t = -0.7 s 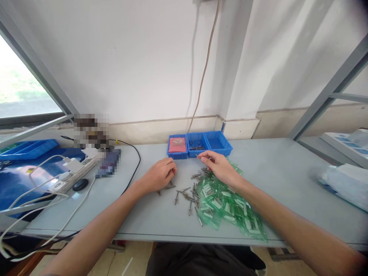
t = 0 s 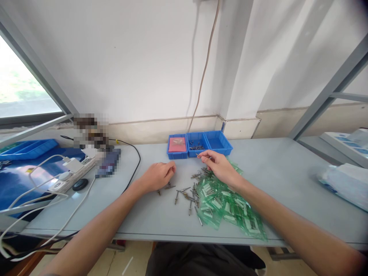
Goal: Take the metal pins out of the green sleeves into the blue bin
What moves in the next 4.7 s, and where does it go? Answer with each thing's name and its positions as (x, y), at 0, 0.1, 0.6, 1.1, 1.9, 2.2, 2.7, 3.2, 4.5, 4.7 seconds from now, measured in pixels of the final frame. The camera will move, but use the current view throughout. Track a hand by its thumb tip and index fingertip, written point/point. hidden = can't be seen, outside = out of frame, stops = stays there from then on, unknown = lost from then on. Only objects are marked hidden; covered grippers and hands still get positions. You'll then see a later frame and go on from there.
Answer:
left hand: (171, 170)/(173, 173) (170, 169)/(173, 173) (172, 170)/(178, 173) (173, 179)/(178, 180) (178, 174)/(176, 177) (177, 172)/(176, 174) (179, 174)/(178, 175) (179, 174)/(178, 174) (174, 170)/(174, 173) (173, 171)/(173, 173)

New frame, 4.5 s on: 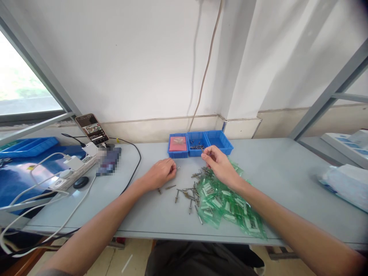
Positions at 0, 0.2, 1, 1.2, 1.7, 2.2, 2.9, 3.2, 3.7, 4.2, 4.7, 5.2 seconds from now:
small metal pin: (205, 153) (205, 154) (198, 156) (200, 154) (203, 151) (208, 152) (205, 149) (208, 152) (207, 154) (202, 150) stops

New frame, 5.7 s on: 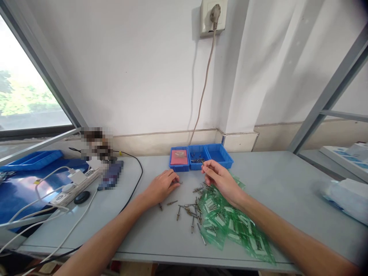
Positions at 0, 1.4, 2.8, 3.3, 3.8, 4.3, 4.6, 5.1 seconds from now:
small metal pin: (180, 182) (177, 176) (172, 175) (168, 173) hidden hidden hidden (168, 171)
left hand: (178, 184)/(177, 183) (175, 178)/(177, 178) (171, 176)/(171, 178) (169, 173)/(168, 174) (167, 172)/(167, 173) (168, 171)/(167, 172) (169, 171)/(167, 172) (169, 172)/(169, 169)

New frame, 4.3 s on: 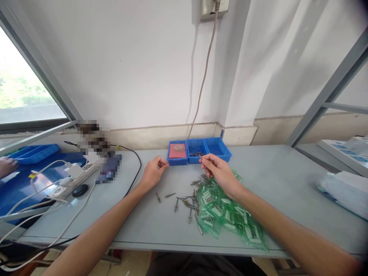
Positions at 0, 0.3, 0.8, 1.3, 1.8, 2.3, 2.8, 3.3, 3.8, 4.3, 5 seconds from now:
small metal pin: (202, 158) (202, 158) (206, 161) (207, 162) (205, 162) (202, 161) (207, 162) (206, 164) (204, 164) (203, 163) (201, 164)
left hand: (167, 165)/(165, 166) (167, 165)/(166, 166) (167, 165)/(167, 163) (168, 165)/(168, 159) (168, 165)/(169, 159) (168, 165)/(168, 161) (168, 167)/(168, 165) (166, 167)/(166, 168) stops

